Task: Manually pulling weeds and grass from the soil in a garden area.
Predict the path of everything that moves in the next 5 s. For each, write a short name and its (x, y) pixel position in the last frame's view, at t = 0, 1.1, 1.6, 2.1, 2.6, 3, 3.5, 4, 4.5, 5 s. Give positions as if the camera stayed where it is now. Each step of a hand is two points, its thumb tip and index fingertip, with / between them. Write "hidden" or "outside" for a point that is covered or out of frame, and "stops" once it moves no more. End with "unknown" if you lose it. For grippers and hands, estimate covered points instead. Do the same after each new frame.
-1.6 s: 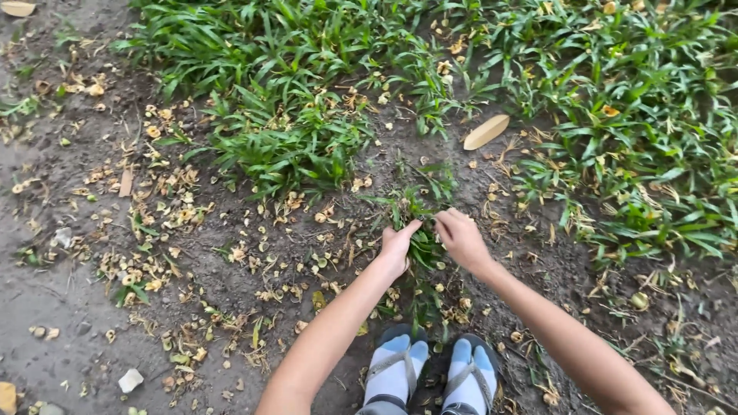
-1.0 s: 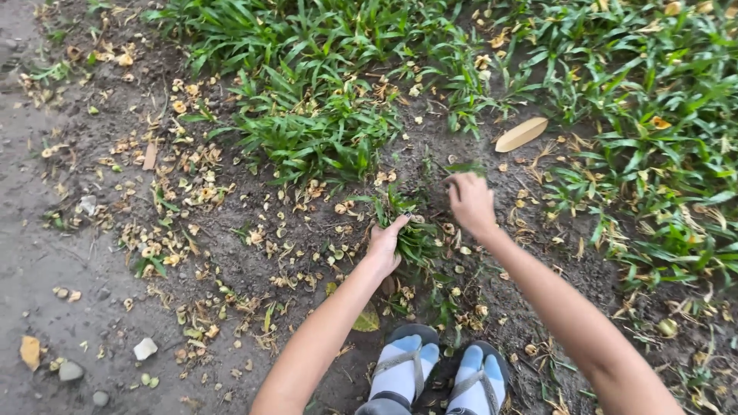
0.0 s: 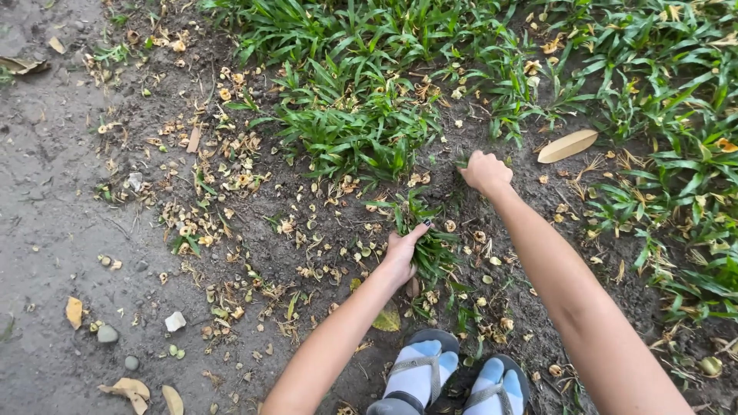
bunch of green weeds: (426, 242) (430, 242) (473, 237) (435, 235) (420, 244) (432, 243) (411, 242) (388, 246) (409, 246) (461, 237)
left hand: (427, 230)/(417, 232) (426, 233)/(413, 235) (477, 227)/(454, 229) (431, 227)/(416, 229) (412, 233)/(404, 235) (426, 233)/(415, 233) (406, 223)/(390, 228) (376, 238)/(366, 245) (401, 233)/(386, 241) (462, 224)/(446, 229)
right hand: (459, 169)/(478, 165) (465, 186)/(469, 192) (495, 231)/(493, 226) (482, 198)/(469, 181) (518, 172)/(520, 177) (486, 215)/(484, 215) (428, 216)/(417, 209) (411, 182)/(412, 179) (438, 220)/(439, 227) (477, 234)/(478, 231)

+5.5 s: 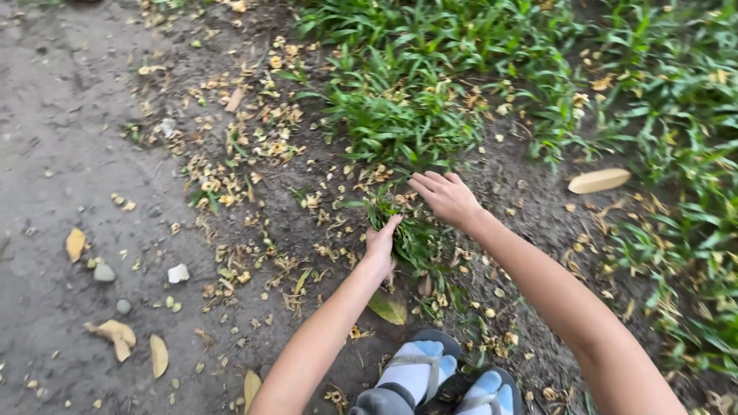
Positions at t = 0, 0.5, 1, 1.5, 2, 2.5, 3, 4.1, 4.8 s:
bunch of green weeds: (407, 233) (397, 240) (448, 235) (452, 237) (410, 234) (401, 245) (420, 243) (515, 259) (427, 185)
left hand: (395, 221)/(380, 230) (390, 223)/(378, 230) (442, 224)/(424, 228) (458, 222)/(435, 223) (405, 224)/(388, 230) (388, 233)/(375, 236) (413, 232)/(392, 237) (534, 236)/(506, 234) (423, 151)/(424, 159)
right hand: (432, 196)/(411, 180) (425, 182)/(424, 181) (483, 216)/(486, 225) (470, 230)/(466, 229) (439, 190)/(429, 176) (461, 181)/(462, 182) (472, 206)/(470, 213) (569, 285)/(561, 269) (551, 200)/(541, 195)

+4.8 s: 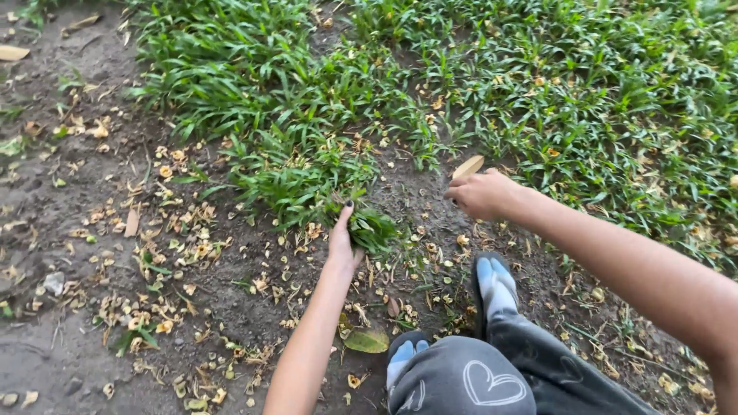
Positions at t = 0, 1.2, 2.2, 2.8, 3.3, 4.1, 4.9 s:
bunch of green weeds: (368, 227) (400, 196) (431, 194) (409, 207) (420, 200) (406, 214) (419, 202)
left hand: (355, 203)/(355, 208) (399, 181)/(377, 193) (439, 179)/(417, 191) (405, 194)/(388, 206) (424, 187)/(406, 197) (404, 194)/(374, 213) (421, 189)/(402, 199)
right hand: (458, 201)/(450, 200) (421, 153)/(420, 152) (437, 183)/(427, 176) (423, 156)/(423, 155) (424, 185)/(422, 184) (432, 165)/(435, 166) (427, 187)/(422, 188)

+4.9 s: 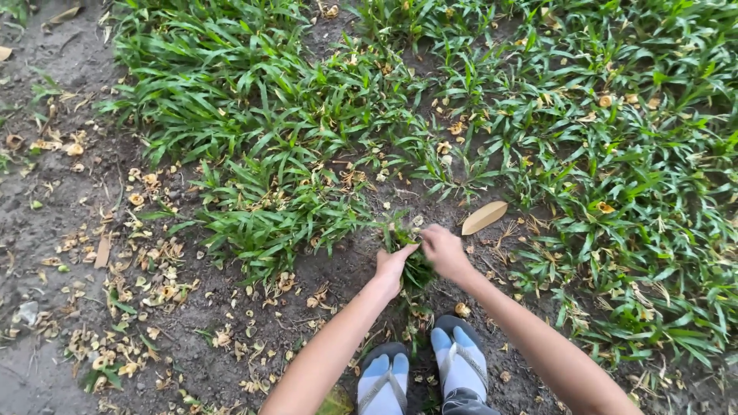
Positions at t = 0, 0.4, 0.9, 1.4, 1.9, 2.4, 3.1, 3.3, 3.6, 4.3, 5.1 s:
bunch of green weeds: (412, 258) (393, 259) (395, 263) (397, 265) (403, 272) (401, 269) (394, 269) (395, 270) (394, 270) (407, 267) (383, 271)
long oval tan leaf: (484, 218) (484, 218) (470, 232) (482, 231) (483, 229) (476, 240) stops
left hand: (414, 246)/(395, 248) (388, 247)/(370, 252) (391, 247)/(370, 254) (389, 253)/(372, 255) (406, 254)/(377, 256) (404, 249)/(388, 246) (386, 256)/(370, 256) (385, 258)/(371, 257) (384, 259)/(370, 257) (411, 252)/(391, 249) (371, 256)/(357, 260)
right hand: (422, 243)/(418, 241) (433, 201)/(422, 185) (466, 194)/(468, 195) (463, 197)/(458, 201) (470, 232)/(465, 237) (413, 259)/(403, 246) (454, 199)/(473, 196) (460, 197)/(467, 199) (464, 197)/(466, 206) (420, 249)/(419, 250) (421, 181)/(406, 171)

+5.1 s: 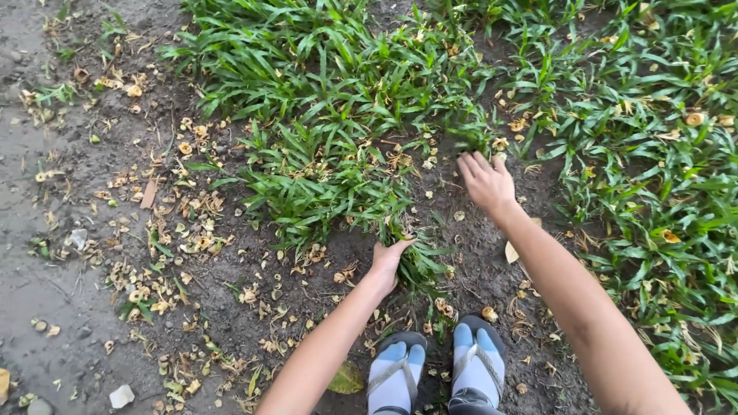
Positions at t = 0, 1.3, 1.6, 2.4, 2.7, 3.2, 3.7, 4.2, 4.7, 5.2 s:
bunch of green weeds: (415, 258) (426, 260) (426, 262) (386, 279) (389, 279) (393, 274) (395, 278) (398, 281) (422, 266) (393, 268)
left hand: (406, 241)/(389, 242) (423, 243)/(402, 240) (428, 248)/(411, 248) (377, 262)/(364, 267) (379, 264)/(366, 270) (380, 258)/(366, 263) (382, 260)/(368, 267) (389, 262)/(373, 270) (417, 249)/(396, 253) (381, 250)/(359, 263)
right hand: (473, 173)/(458, 160) (515, 232)/(513, 237) (443, 253)/(434, 234) (397, 220)/(379, 212) (400, 208)/(398, 203) (409, 215)/(405, 212) (413, 222)/(416, 202) (414, 228)/(416, 228) (461, 239)/(466, 239) (409, 242)/(398, 239)

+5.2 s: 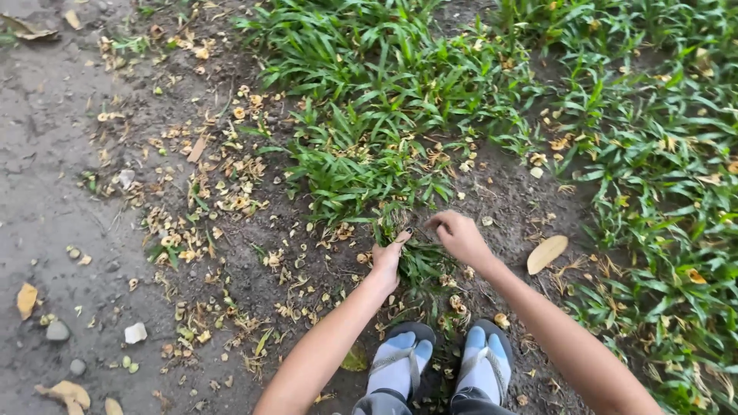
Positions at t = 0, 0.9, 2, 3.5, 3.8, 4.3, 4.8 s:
bunch of green weeds: (415, 254) (397, 262) (420, 259) (399, 267) (396, 267) (397, 259) (403, 252)
left hand: (408, 233)/(382, 245) (386, 244)/(366, 255) (426, 234)/(406, 236) (392, 247)/(369, 255) (386, 245)/(366, 254) (397, 231)/(380, 240) (407, 215)/(389, 225)
right hand: (438, 229)/(427, 225) (410, 194)/(402, 188) (429, 254)/(419, 237) (414, 215)/(408, 225) (411, 221)/(406, 225) (413, 224)/(406, 231) (412, 225)/(406, 233)

